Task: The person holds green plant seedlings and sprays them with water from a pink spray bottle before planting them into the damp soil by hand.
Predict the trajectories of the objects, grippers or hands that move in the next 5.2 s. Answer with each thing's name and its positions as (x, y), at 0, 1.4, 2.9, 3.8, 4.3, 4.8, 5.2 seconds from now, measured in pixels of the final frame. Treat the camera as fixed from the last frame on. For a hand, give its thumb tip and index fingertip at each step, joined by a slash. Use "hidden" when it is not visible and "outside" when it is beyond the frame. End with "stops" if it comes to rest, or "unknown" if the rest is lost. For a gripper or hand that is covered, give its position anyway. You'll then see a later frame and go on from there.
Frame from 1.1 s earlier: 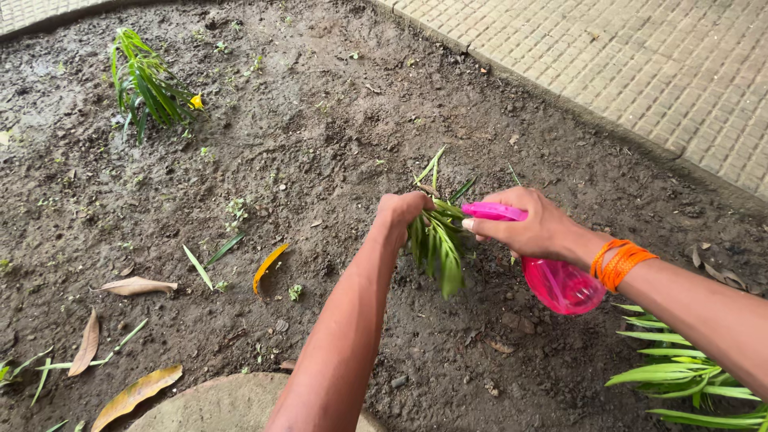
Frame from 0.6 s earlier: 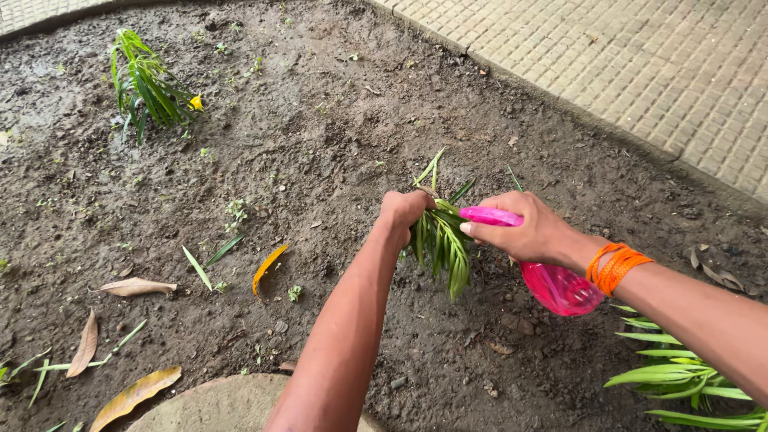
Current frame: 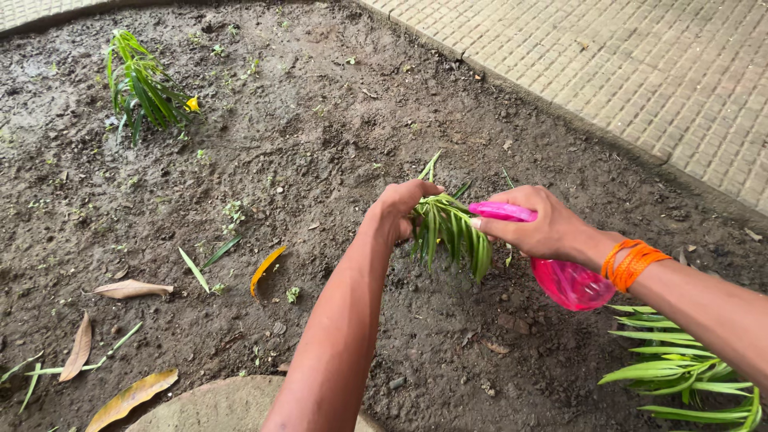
pink spray bottle: (560, 269) (568, 277) (553, 250) (556, 245) (559, 244) (566, 244) (562, 238)
green seedling with yellow flower: (446, 226) (453, 230) (435, 178) (441, 170) stops
left hand: (438, 189)/(439, 197) (424, 257)/(444, 196) (431, 142)/(412, 124) (447, 117)/(443, 143) (453, 130)/(441, 131) (432, 118)/(451, 137) (451, 134)/(451, 144)
right hand: (481, 226)/(485, 229) (487, 232)/(495, 234) (483, 192)/(495, 206) (486, 185)/(494, 199) (489, 180)/(498, 197) (493, 181)/(504, 199) (492, 172)/(502, 191)

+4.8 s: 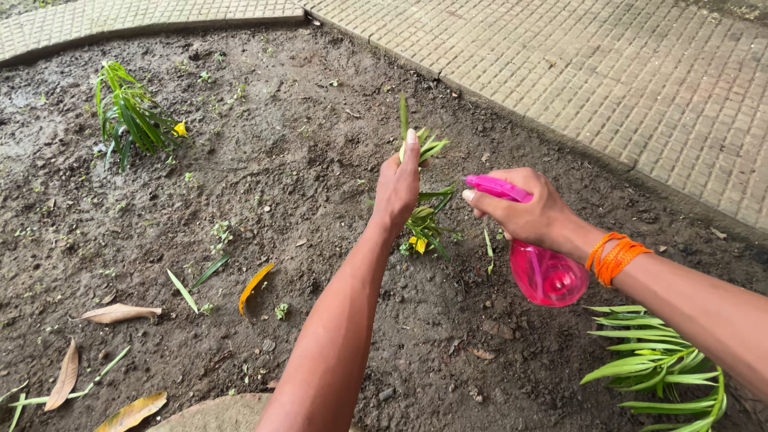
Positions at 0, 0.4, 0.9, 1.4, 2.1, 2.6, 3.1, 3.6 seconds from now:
pink spray bottle: (540, 254) (535, 248) (535, 241) (538, 244) (542, 248) (556, 253) (562, 278) (553, 279)
green seedling with yellow flower: (426, 192) (424, 192) (427, 190) (428, 189) (427, 200) (441, 235) (444, 226) (443, 218)
left hand: (410, 139)/(429, 156) (428, 154)/(430, 162) (432, 156)/(436, 151) (445, 164)/(430, 142) (445, 177)/(434, 150) (392, 240)/(415, 201) (433, 227)/(432, 219) (429, 213)/(420, 214)
right hand: (468, 197)/(480, 213) (466, 188)/(478, 206) (467, 180)/(479, 198) (466, 183)/(477, 199) (467, 191)/(473, 203) (478, 202)/(493, 214) (473, 238)/(482, 243) (468, 234)/(480, 236)

